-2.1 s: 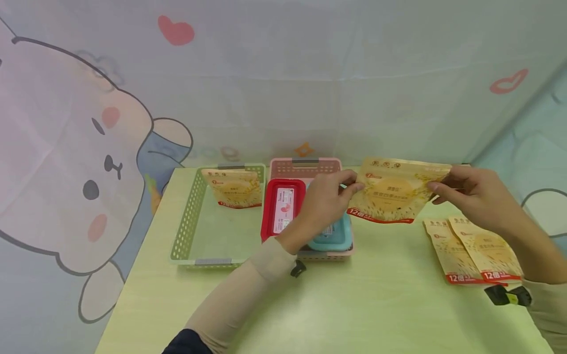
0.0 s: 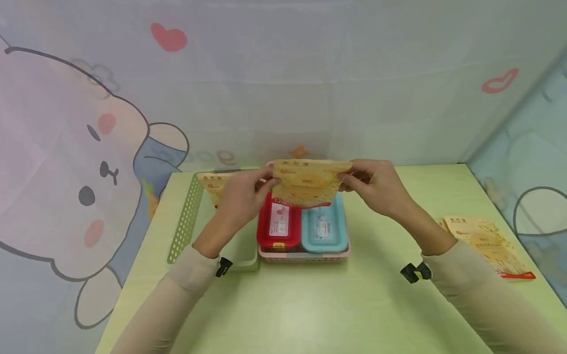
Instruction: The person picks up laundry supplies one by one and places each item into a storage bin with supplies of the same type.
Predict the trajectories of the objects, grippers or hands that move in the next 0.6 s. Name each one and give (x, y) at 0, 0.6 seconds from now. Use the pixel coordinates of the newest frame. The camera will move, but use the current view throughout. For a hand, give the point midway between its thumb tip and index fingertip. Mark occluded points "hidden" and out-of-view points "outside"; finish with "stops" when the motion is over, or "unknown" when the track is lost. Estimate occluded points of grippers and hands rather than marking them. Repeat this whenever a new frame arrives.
yellow laundry pouch with red bottom stripe: (307, 183) (282, 180)
left hand: (279, 181) (254, 182)
right hand: (333, 181) (310, 178)

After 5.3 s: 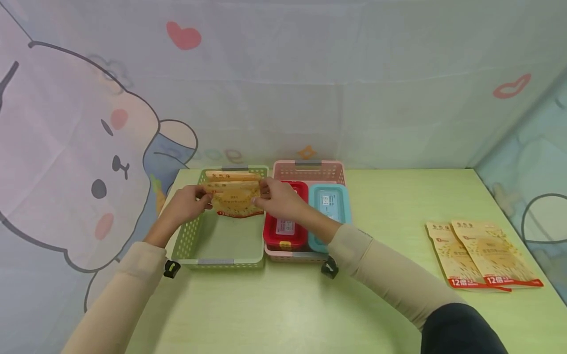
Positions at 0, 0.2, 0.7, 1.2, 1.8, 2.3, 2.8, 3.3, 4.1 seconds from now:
left hand: (216, 196) (214, 197) (211, 192) (214, 185) (233, 182) (258, 189) (273, 182) (282, 177) (304, 181)
right hand: (256, 193) (256, 193) (257, 193) (262, 192) (270, 195) (284, 195) (299, 186) (314, 182) (330, 176)

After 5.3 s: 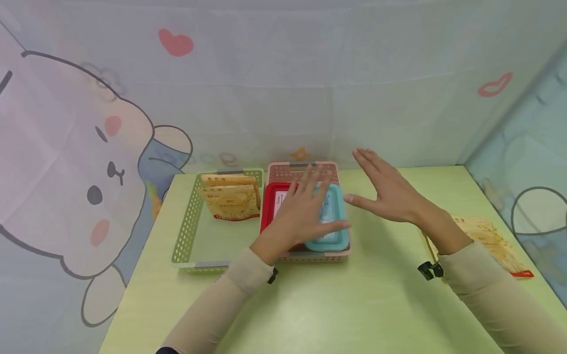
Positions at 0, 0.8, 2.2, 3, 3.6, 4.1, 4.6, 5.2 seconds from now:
yellow laundry pouch with red bottom stripe: (444, 245) (444, 245) (444, 245) (444, 245) (444, 245) (443, 246) (437, 248) (424, 244)
left hand: (334, 195) (357, 199) (400, 226) (409, 237) (418, 243) (418, 244) (414, 242) (407, 242)
right hand: (345, 174) (368, 171) (401, 184) (413, 202) (419, 215) (418, 219) (414, 224) (402, 219)

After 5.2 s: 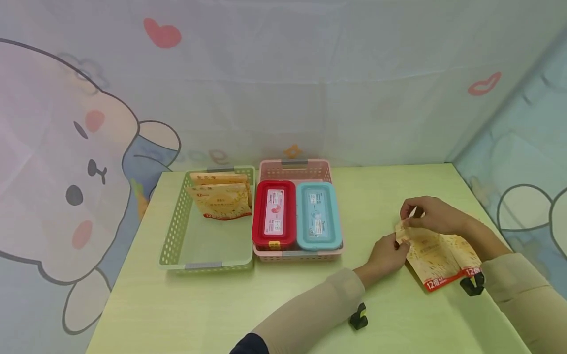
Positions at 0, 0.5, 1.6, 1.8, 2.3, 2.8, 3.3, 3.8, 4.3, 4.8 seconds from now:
yellow laundry pouch with red bottom stripe: (431, 254) (423, 248) (419, 241) (420, 237) (426, 224) (420, 212) (412, 207) (403, 201) (392, 196) (384, 192)
left hand: (398, 239) (397, 235) (394, 230) (395, 229) (399, 225) (391, 212) (379, 204) (373, 192) (364, 185) (357, 179)
right hand: (393, 217) (411, 206) (419, 212) (419, 208) (426, 197) (425, 189) (421, 185) (420, 183) (413, 182) (408, 180)

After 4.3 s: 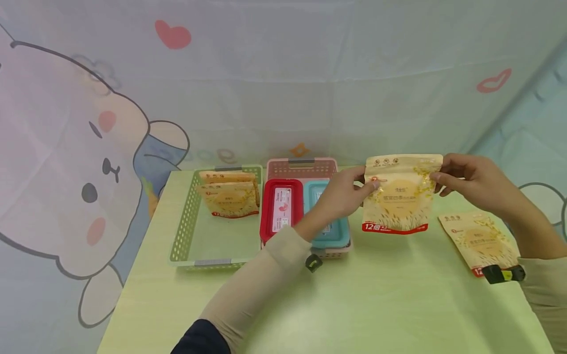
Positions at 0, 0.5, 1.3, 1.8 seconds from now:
yellow laundry pouch with red bottom stripe: (400, 194) (392, 190) (369, 181) hidden
left hand: (371, 184) (364, 178) (343, 171) unknown
right hand: (422, 181) (416, 179) (396, 172) unknown

